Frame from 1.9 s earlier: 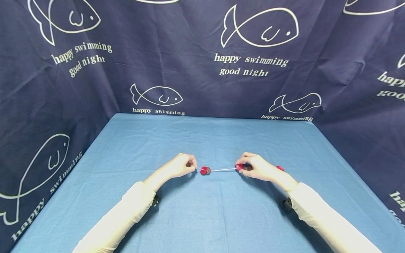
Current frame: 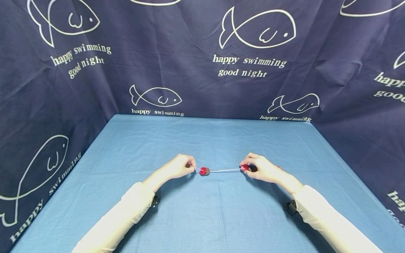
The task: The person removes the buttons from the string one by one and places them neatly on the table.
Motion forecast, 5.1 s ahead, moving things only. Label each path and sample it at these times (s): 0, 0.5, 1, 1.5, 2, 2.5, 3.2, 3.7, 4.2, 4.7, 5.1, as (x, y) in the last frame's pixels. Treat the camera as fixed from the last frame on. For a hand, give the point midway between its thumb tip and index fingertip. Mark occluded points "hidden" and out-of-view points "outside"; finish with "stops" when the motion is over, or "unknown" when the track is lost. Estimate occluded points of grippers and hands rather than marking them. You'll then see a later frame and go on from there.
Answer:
red button: (245, 168) (246, 168) (248, 167) (251, 168) (254, 167) (256, 166) (261, 164) (264, 165) (266, 166) (269, 166) (271, 166)
right hand: (247, 168) (249, 169) (252, 168) (255, 168) (258, 167) (261, 166) (265, 166) (268, 166) (271, 166) (273, 166) (275, 167)

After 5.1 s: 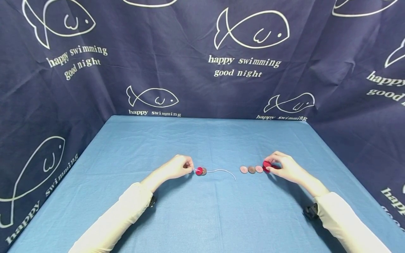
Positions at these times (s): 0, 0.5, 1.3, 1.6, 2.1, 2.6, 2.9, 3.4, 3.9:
red button: (267, 164) (271, 166) (277, 166) (278, 166) stops
right hand: (271, 165) (274, 166) (280, 167) (282, 168) (284, 167) stops

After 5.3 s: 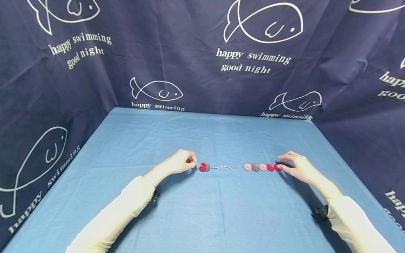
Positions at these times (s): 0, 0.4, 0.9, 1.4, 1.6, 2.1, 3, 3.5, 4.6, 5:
white string: (219, 167) (219, 167) (219, 166) (220, 167) (220, 167) (220, 167) (219, 167) (216, 167) (199, 166) (199, 167)
right hand: (283, 163) (275, 162) (267, 160) (258, 159) (254, 159) (244, 160) (229, 160) (222, 161) (210, 167) (209, 170)

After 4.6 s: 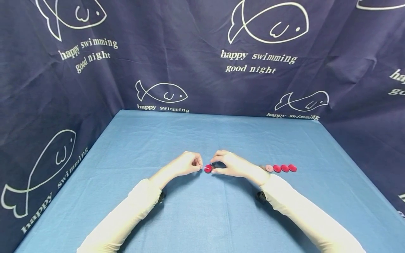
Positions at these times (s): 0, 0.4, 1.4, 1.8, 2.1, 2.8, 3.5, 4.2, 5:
brown button: (212, 168) (212, 168) (212, 169) (209, 168) (204, 168) (203, 169) (207, 168) (211, 168) (217, 168)
white string: (204, 167) (204, 168) (203, 168) (200, 168) (195, 169) (193, 169) (203, 169) (206, 169) (208, 169)
red button: (208, 169) (208, 169) (207, 170) (204, 169) (200, 170) stops
left hand: (204, 168) (204, 169) (202, 169) (201, 169) (196, 168) (192, 169) stops
right hand: (215, 169) (214, 171) (214, 172) (211, 171) (206, 172) (207, 171) (211, 171) (215, 171) (221, 170)

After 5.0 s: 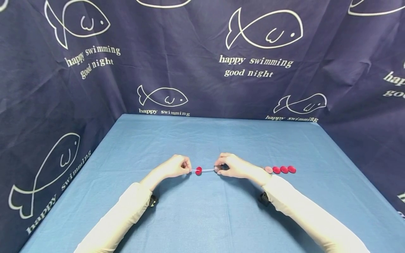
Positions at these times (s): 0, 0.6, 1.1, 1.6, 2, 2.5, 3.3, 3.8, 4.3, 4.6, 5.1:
brown button: (216, 169) (221, 169) (223, 169) (226, 169) (228, 170) (230, 169) (233, 169) (235, 169) (238, 169) stops
right hand: (220, 171) (225, 173) (227, 173) (230, 172) (232, 172) (234, 171) (237, 171) (239, 171) (241, 170) stops

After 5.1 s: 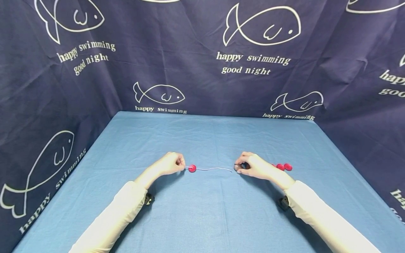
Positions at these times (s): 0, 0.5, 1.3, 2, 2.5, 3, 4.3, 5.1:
right hand: (241, 169) (242, 169) (243, 168) (244, 169) (243, 168) (241, 167) (230, 164) (222, 163)

